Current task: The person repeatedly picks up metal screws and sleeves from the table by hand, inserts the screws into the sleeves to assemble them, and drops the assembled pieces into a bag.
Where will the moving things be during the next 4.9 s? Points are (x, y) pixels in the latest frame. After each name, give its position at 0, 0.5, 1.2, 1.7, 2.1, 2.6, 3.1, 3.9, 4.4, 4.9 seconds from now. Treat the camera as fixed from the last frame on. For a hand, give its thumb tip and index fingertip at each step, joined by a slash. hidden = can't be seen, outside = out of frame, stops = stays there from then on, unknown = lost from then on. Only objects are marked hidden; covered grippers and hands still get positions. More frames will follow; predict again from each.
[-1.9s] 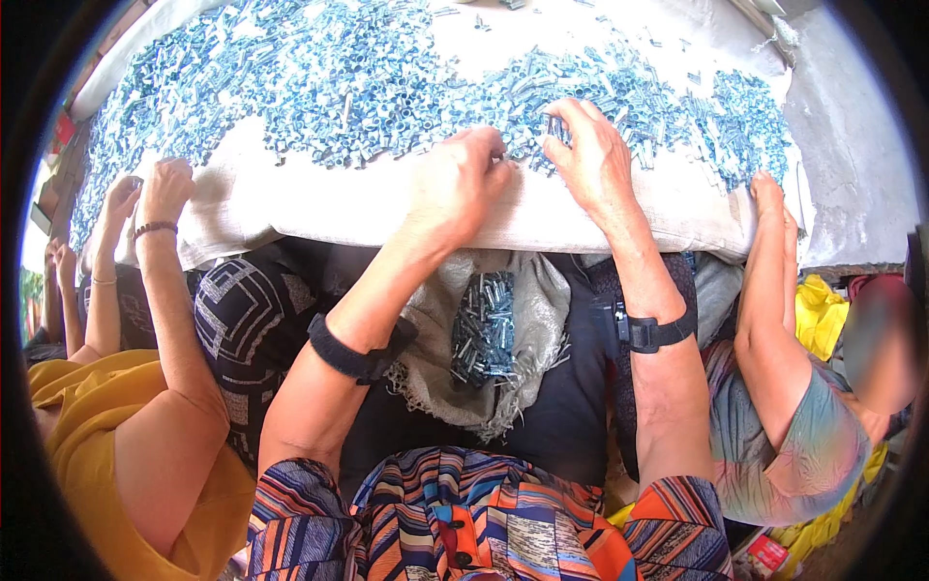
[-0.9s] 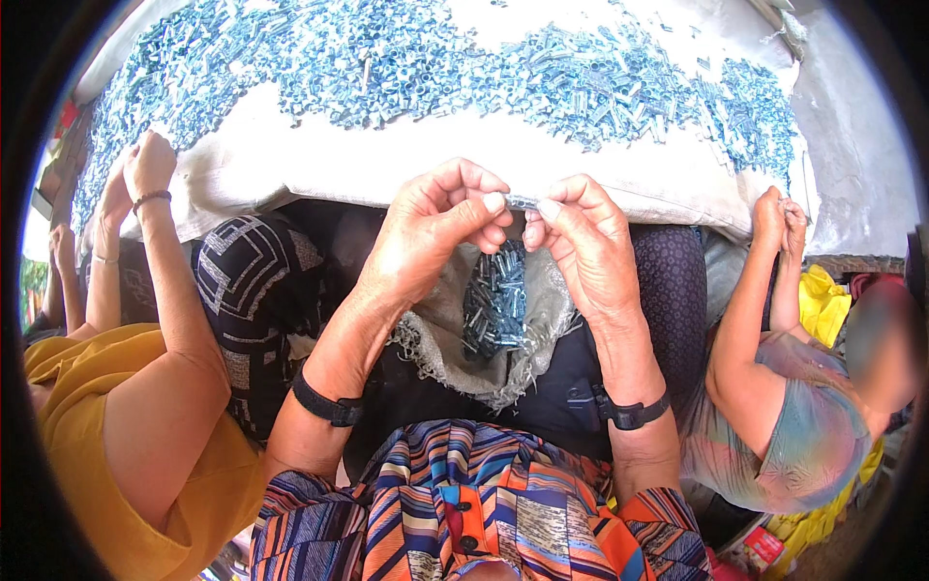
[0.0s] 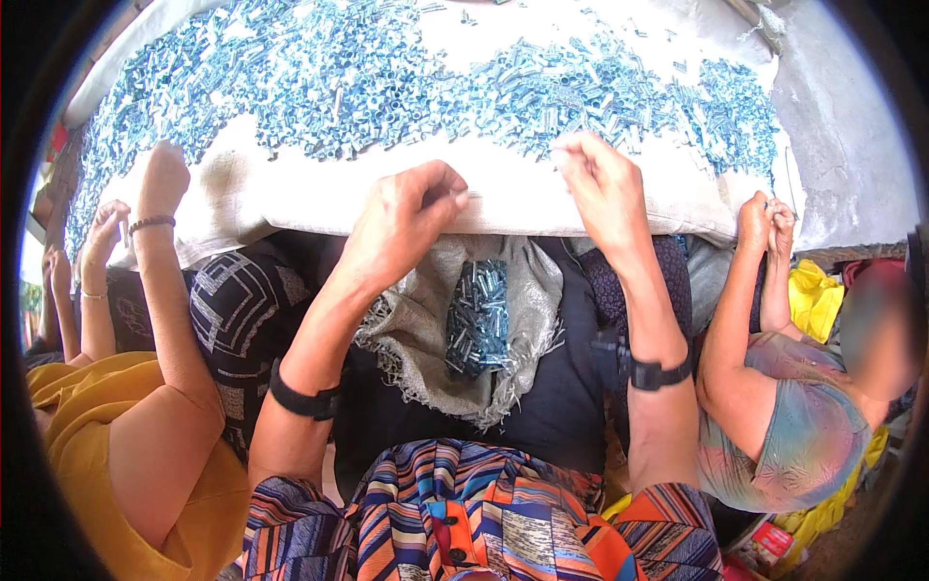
small metal screw: hidden hidden (485, 179) (480, 222) (487, 236) (485, 258) (487, 259) hidden hidden hidden
metal sleeve: hidden (542, 125) (529, 183) (498, 224) (502, 235) (501, 256) (500, 258) hidden hidden hidden
metal sleeve: hidden hidden hidden hidden hidden hidden hidden hidden (555, 106) (529, 186)
left hand: (464, 210)/(457, 203) (511, 135)/(504, 117) (476, 179)/(479, 174) (465, 219)/(470, 212) (469, 237)/(478, 229) (473, 258)/(480, 251) (481, 264)/(478, 259) (472, 125)/(477, 107) (472, 134)/(466, 123) (479, 182)/(482, 177)
right hand: (559, 164)/(559, 158) (544, 138)/(541, 112) (556, 170)/(548, 174) (501, 244)/(494, 229) (533, 229)/(529, 229) (536, 241)/(517, 257) (534, 250)/(522, 259) (554, 208)/(552, 215) (553, 113)/(559, 93) (559, 177)/(555, 180)

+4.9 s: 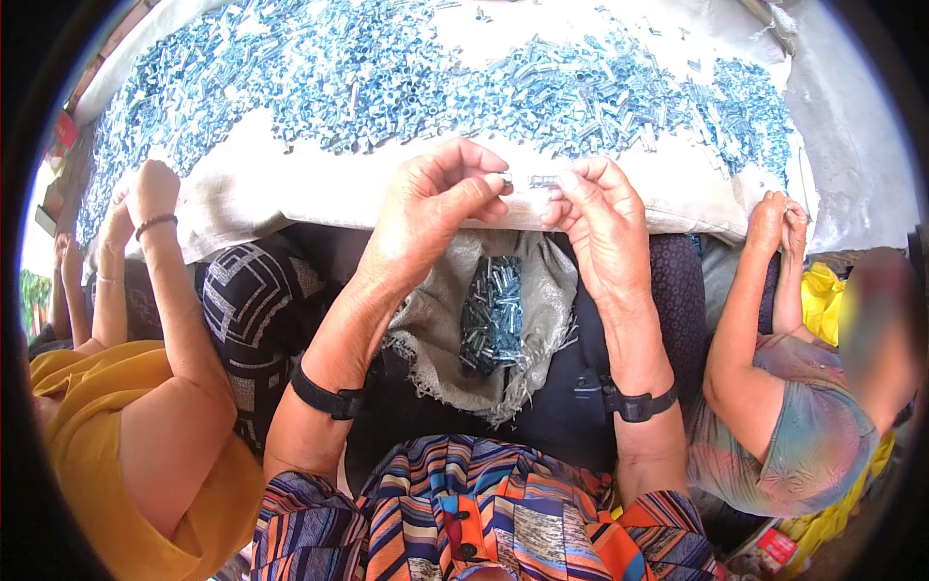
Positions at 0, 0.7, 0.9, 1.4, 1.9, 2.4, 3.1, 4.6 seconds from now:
small metal screw: (505, 182) (513, 276) (506, 296) hidden hidden hidden hidden hidden
metal sleeve: (543, 182) (520, 276) (517, 295) hidden hidden hidden hidden hidden
small metal screw: hidden hidden hidden hidden hidden (545, 181) (527, 279) hidden
metal sleeve: hidden hidden hidden hidden (599, 158) (580, 191) (533, 274) hidden
left hand: (494, 177)/(497, 172) (506, 276)/(509, 264) (504, 308)/(507, 288) (555, 163)/(531, 147) (540, 160)/(532, 151) (540, 176)/(542, 171) (526, 292)/(516, 273) (489, 177)/(481, 175)
right hand: (573, 173)/(569, 176) (541, 263)/(536, 270) (532, 289)/(527, 290) (591, 136)/(583, 119) (600, 150)/(603, 144) (609, 188)/(602, 184) (553, 258)/(542, 268) (593, 179)/(589, 179)

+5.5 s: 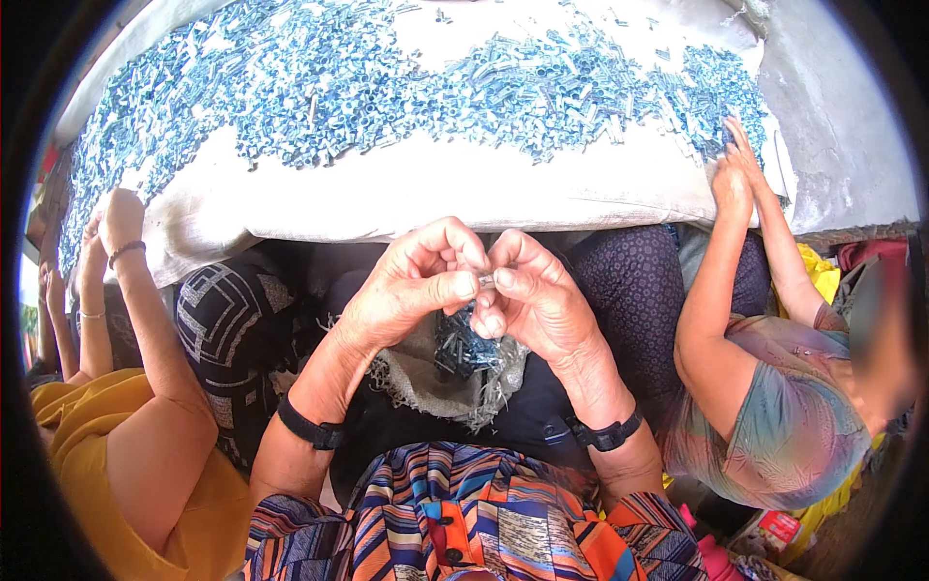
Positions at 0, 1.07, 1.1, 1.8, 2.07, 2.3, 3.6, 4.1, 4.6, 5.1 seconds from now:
small metal screw: hidden hidden hidden hidden (448, 202) (466, 223) hidden hidden hidden hidden
metal sleeve: hidden (571, 165) (566, 169) (518, 204) (498, 213) (487, 226) hidden hidden hidden hidden
metal sleeve: hidden hidden hidden hidden hidden hidden hidden (569, 116) (548, 178) (512, 190)
left hand: (473, 278)/(475, 267) (432, 142)/(423, 134) (432, 140)/(423, 132) (418, 154)/(410, 150) (434, 195)/(442, 196) (452, 214)/(460, 216) (443, 227)/(438, 227) (425, 158)/(424, 148) (438, 146)/(431, 136) (412, 161)/(415, 139)
right hand: (508, 270)/(504, 277) (579, 167)/(574, 154) (574, 173)/(569, 160) (542, 211)/(536, 211) (525, 217)/(519, 216) (514, 230)/(507, 225) (609, 125)/(606, 116) (584, 129)/(586, 124) (572, 172)/(568, 169) (543, 187)/(533, 184)

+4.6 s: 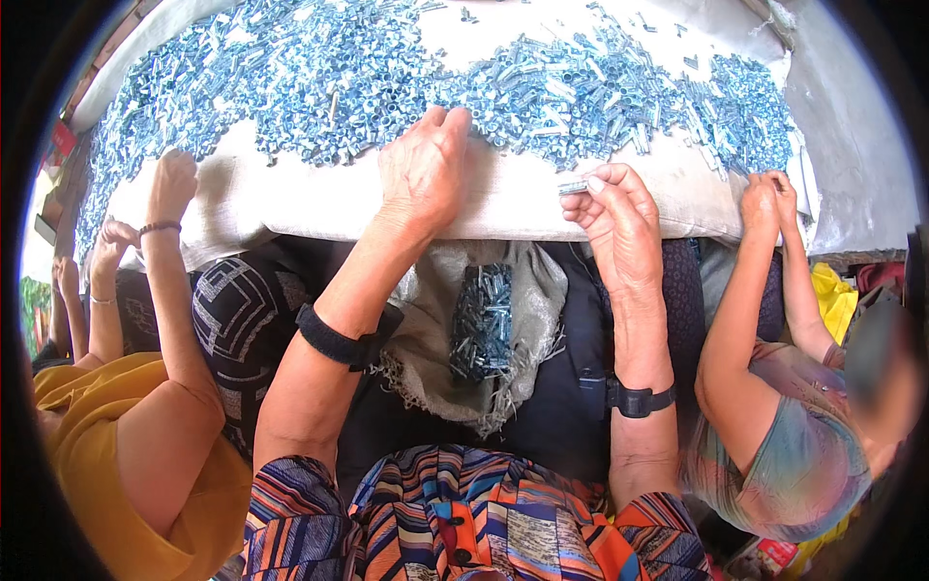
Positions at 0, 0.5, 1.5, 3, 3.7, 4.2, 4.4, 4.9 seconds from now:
small metal screw: hidden (442, 151) (486, 241) hidden hidden hidden hidden hidden
metal sleeve: (573, 186) (537, 197) (504, 241) hidden hidden hidden hidden hidden
small metal screw: hidden hidden hidden hidden (487, 205) (491, 229) (494, 236) (499, 314)
metal sleeve: hidden hidden hidden hidden (498, 212) (508, 227) (510, 236) (505, 306)
left hand: (463, 147)/(456, 137) (435, 161)/(440, 139) (483, 249)/(479, 240) (486, 151)/(479, 143) (469, 205)/(480, 201) (476, 227)/(486, 218) (480, 238)/(488, 230) (494, 327)/(496, 300)
right hand: (599, 181)/(594, 178) (568, 196)/(558, 192) (536, 236)/(528, 237) (561, 142)/(570, 135) (501, 222)/(494, 199) (539, 220)/(530, 217) (543, 224)/(531, 225) (523, 281)/(513, 295)

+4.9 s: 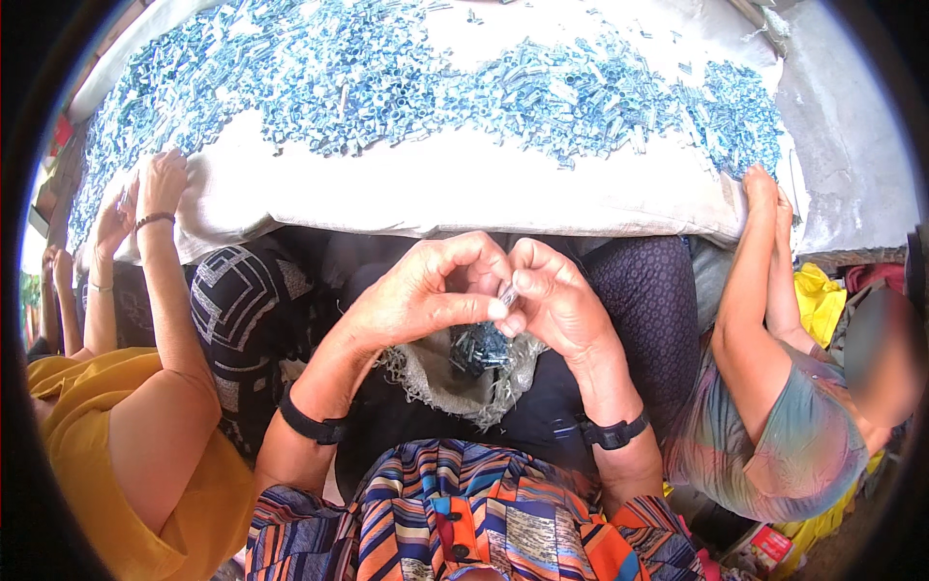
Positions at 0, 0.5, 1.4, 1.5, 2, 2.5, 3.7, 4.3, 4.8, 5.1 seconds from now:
small metal screw: hidden hidden (480, 165) (483, 176) (487, 208) (487, 219) hidden hidden hidden hidden
metal sleeve: hidden (573, 124) (523, 182) (516, 188) (504, 210) (497, 223) hidden hidden hidden hidden
bunch of small metal screws: hidden hidden hidden hidden hidden hidden (533, 131) (557, 135) (567, 149) (539, 141)
left hand: (500, 314)/(503, 287) (494, 148)/(482, 134) (475, 168)/(484, 165) (473, 178)/(480, 175) (473, 201)/(479, 201) (473, 206)/(477, 215) (485, 137)/(473, 133) (580, 99)/(564, 68) (578, 170)/(585, 134) (552, 165)/(557, 135)
right hand: (529, 269)/(518, 283) (567, 127)/(572, 123) (536, 191)/(533, 190) (530, 195)/(526, 196) (517, 219)/(514, 211) (516, 228)/(511, 222) (524, 255)/(516, 247) (611, 119)/(631, 102) (597, 117)/(608, 104) (566, 110)/(581, 99)

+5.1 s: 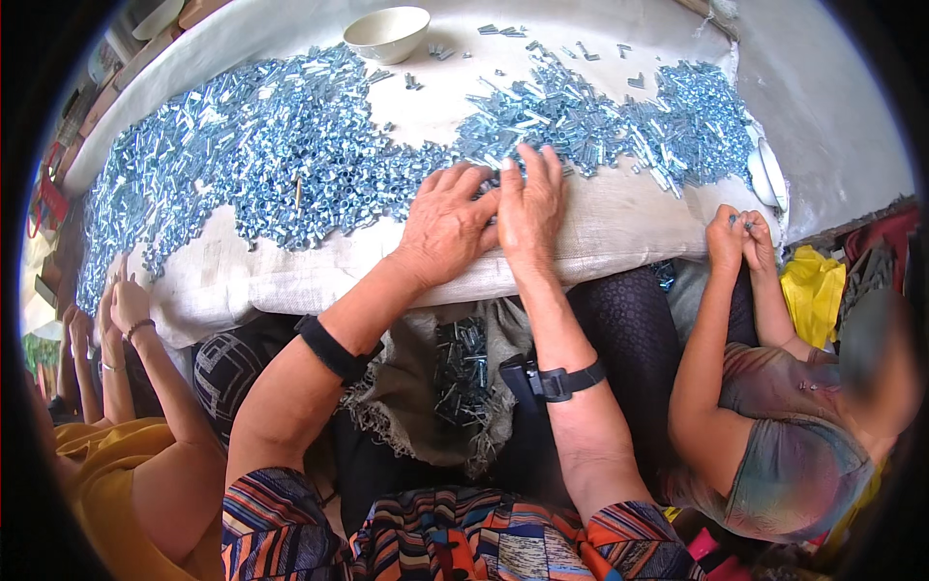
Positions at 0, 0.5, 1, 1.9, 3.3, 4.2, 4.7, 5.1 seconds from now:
bunch of small metal screws: (482, 206) (428, 195) (379, 198) (379, 198) hidden hidden hidden hidden
small metal screw: hidden hidden hidden hidden (419, 323) (443, 357) (447, 393) hidden
metal sleeve: hidden hidden hidden (417, 154) (438, 334) (456, 354) (457, 386) hidden
left hand: (501, 226)/(503, 193) (446, 204)/(448, 166) (531, 213)/(531, 173) (376, 253)/(373, 236) (413, 323)/(412, 316) (448, 365)/(439, 356) (450, 406)/(439, 386) (356, 273)/(346, 265)
right hand: (508, 166)/(524, 149) (445, 157)/(457, 148) (547, 168)/(530, 164) (431, 163)/(433, 151) (444, 353)/(427, 315) (476, 340)/(471, 346) (471, 364)/(468, 377) (457, 337)/(467, 340)

